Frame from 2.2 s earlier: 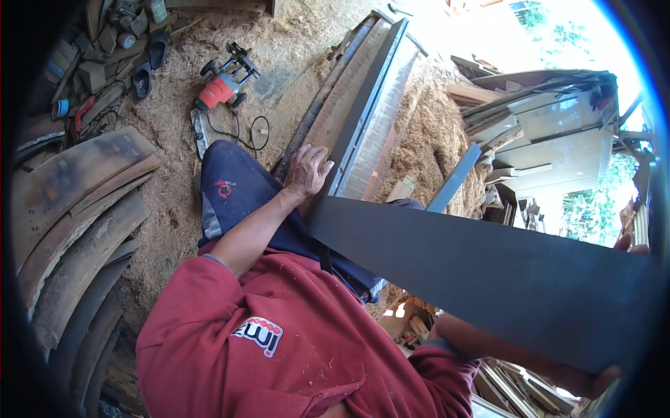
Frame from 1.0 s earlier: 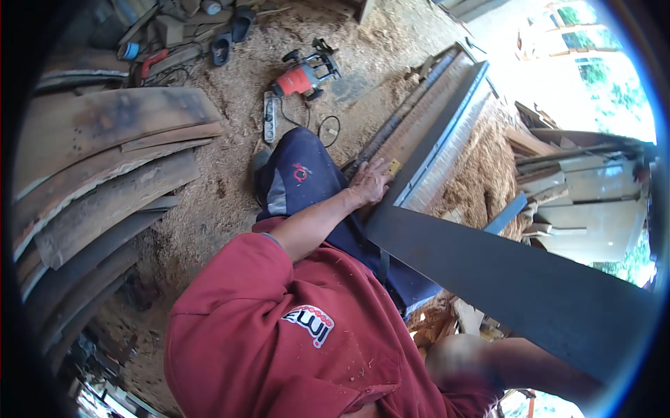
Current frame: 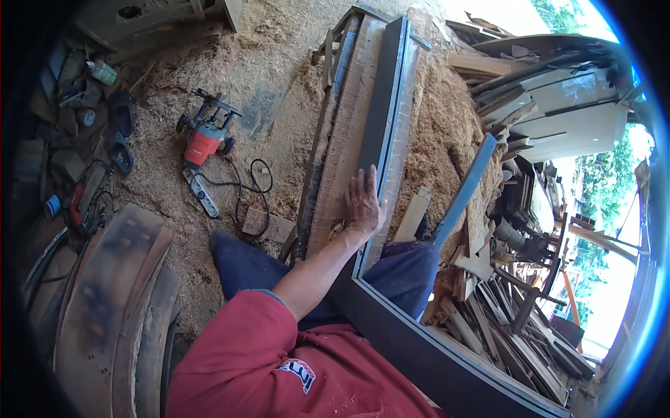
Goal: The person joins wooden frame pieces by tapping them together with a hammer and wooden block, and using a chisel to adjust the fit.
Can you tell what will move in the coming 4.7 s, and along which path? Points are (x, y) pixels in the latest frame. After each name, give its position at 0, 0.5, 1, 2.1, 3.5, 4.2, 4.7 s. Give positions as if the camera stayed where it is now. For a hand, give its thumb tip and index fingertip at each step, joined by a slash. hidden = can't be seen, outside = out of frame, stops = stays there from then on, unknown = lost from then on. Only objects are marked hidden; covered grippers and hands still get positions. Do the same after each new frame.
L-shaped blue-grey wooden frame: (366, 305) (394, 346) outside hidden hidden (430, 413) outside
left hand: (384, 206)/(370, 170) (300, 269)/(294, 249) (179, 266)/(174, 257) (158, 182)/(155, 182) (154, 261)/(152, 255) (152, 281)/(150, 275) (165, 261)/(166, 255)

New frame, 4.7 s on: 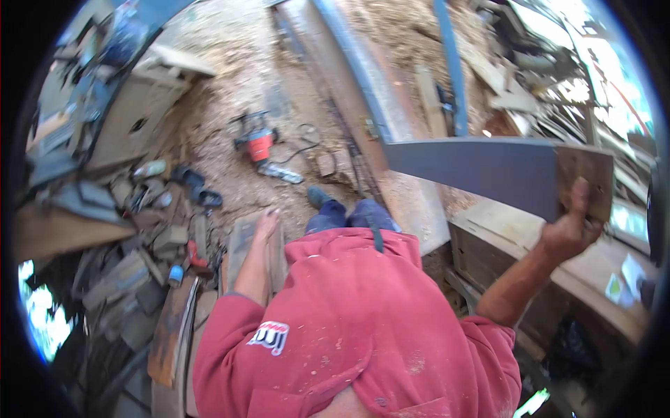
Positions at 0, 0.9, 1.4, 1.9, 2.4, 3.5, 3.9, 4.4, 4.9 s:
L-shaped blue-grey wooden frame: (434, 161) (534, 215) (468, 185) (522, 194) (411, 169) (404, 191) (408, 198) (417, 185) (415, 171)
left hand: (279, 211)/(278, 210) (490, 188)/(512, 151) (485, 160)/(501, 145) (535, 154)/(531, 122) (228, 115)/(238, 118) (229, 188)/(230, 192) (231, 188)/(233, 191) (231, 189)/(232, 193) (230, 198)/(232, 202)
right hand: (585, 185)/(593, 175) (509, 264)/(592, 230) (416, 218)/(416, 199) (521, 248)/(582, 206) (589, 186)/(587, 188) (573, 193)/(571, 192) (571, 196)/(573, 194) (502, 186)/(520, 186) (466, 177)/(470, 165)

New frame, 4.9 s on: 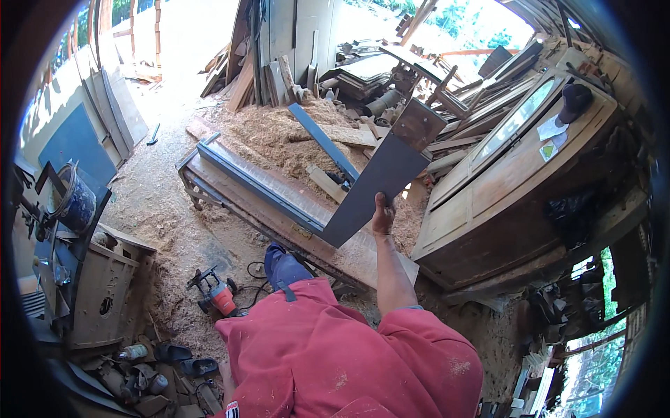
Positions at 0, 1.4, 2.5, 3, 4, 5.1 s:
L-shaped blue-grey wooden frame: (349, 219) (316, 258) (301, 260) (301, 258) (260, 179) hidden
left hand: (225, 349)/(229, 352) (201, 347)/(202, 351) (224, 365)/(225, 372) (221, 344)/(222, 349) (146, 220)/(146, 223) (135, 207)/(137, 212)
right hand: (379, 193)/(378, 188) (403, 203)/(402, 209) (307, 271)/(309, 263) (305, 271)/(306, 265) (236, 170)/(237, 170) (182, 145)/(185, 147)

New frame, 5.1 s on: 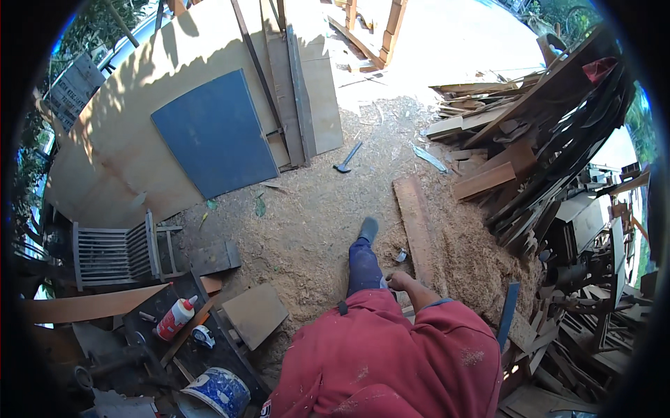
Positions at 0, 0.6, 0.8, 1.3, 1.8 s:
left hand: (289, 337)/(289, 340) (326, 117)/(325, 121) (354, 138)/(350, 141) (356, 97)/(351, 102) (386, 29)/(385, 33)
right hand: (382, 287)/(383, 281) (445, 202)/(446, 202) (440, 219)/(440, 222) (449, 111)/(450, 113) (457, 109)/(457, 113)

